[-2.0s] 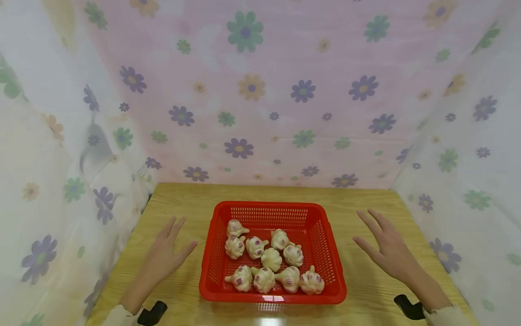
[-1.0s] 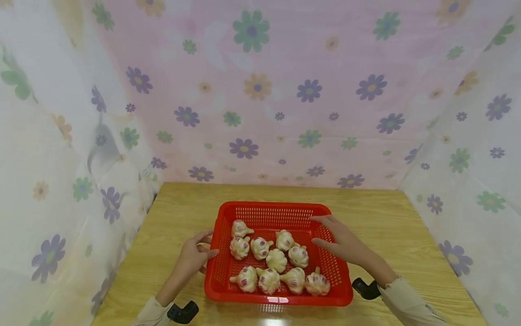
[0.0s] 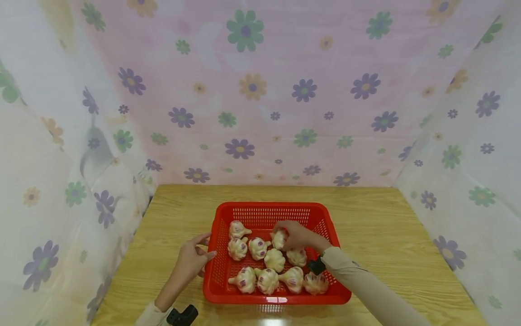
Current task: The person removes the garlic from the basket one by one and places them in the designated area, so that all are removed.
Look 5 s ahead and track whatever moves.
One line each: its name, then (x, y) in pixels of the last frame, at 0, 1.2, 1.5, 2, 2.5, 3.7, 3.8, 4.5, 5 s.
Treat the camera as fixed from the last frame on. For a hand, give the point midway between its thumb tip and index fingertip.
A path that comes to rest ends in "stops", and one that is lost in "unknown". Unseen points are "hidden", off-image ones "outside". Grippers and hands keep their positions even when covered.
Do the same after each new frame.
white garlic bulb: (279, 239) (286, 219) (297, 212) (319, 202) (335, 199) (344, 214) stops
right hand: (282, 243) (287, 222) (299, 212) (322, 202) (339, 198) (348, 212) stops

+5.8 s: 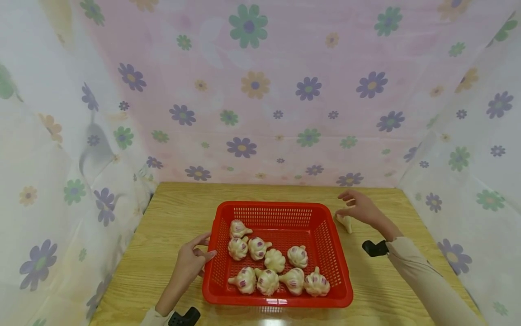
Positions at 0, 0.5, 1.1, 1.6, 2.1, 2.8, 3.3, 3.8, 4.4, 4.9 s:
white garlic bulb: (297, 256) (297, 256) (297, 256) (297, 256) (297, 256) (297, 255) (295, 251) (295, 244) (302, 230) (314, 219)
right hand: (342, 205) (326, 211) (311, 230) (303, 247) (300, 259) (299, 259) (296, 255) (294, 249) (302, 232) (315, 217)

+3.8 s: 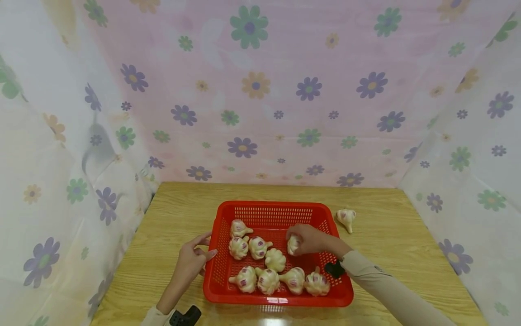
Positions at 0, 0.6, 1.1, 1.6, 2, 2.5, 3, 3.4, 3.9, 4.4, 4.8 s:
white garlic bulb: (296, 244) (303, 230) (315, 219) (333, 210) (344, 209) (353, 206) (360, 208) (365, 209) (368, 212) (369, 218) (369, 219)
right hand: (294, 249) (302, 231) (315, 217) (335, 207) (347, 205) (357, 201) (366, 202) (371, 203) (374, 206) (377, 212) (376, 213)

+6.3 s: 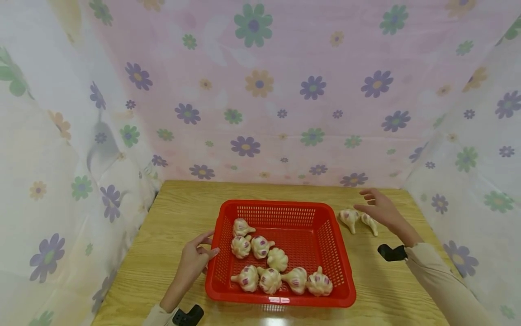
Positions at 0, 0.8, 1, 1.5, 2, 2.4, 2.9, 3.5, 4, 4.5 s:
white garlic bulb: (241, 227) (241, 227) (241, 227) (241, 227) (241, 227) (241, 227) (240, 228) (240, 236) (245, 229) (263, 219)
right hand: (362, 199) (327, 203) (317, 208) (294, 217) (271, 223) (255, 224) (242, 230) (239, 239) (245, 231) (263, 219)

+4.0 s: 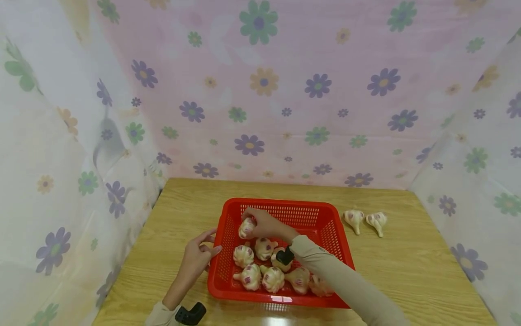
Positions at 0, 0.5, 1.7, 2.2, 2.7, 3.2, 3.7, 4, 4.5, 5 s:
white garlic bulb: (247, 227) (266, 217) (326, 198) (349, 196) (366, 197) (380, 199) (390, 205) (395, 209) (404, 216) (405, 219)
right hand: (247, 230) (266, 218) (331, 197) (353, 194) (371, 196) (385, 197) (395, 202) (401, 205) (410, 213) (412, 215)

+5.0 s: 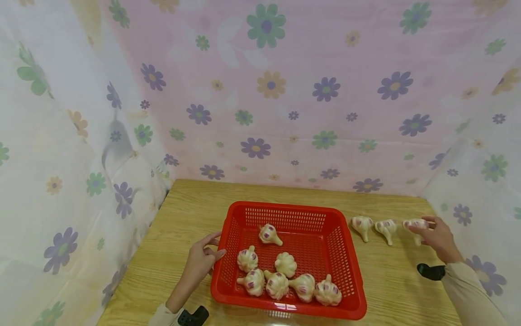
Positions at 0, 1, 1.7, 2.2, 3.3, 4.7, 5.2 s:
right hand: (423, 223) (421, 223) (423, 223) (422, 223) (386, 203) (307, 213) (286, 219)

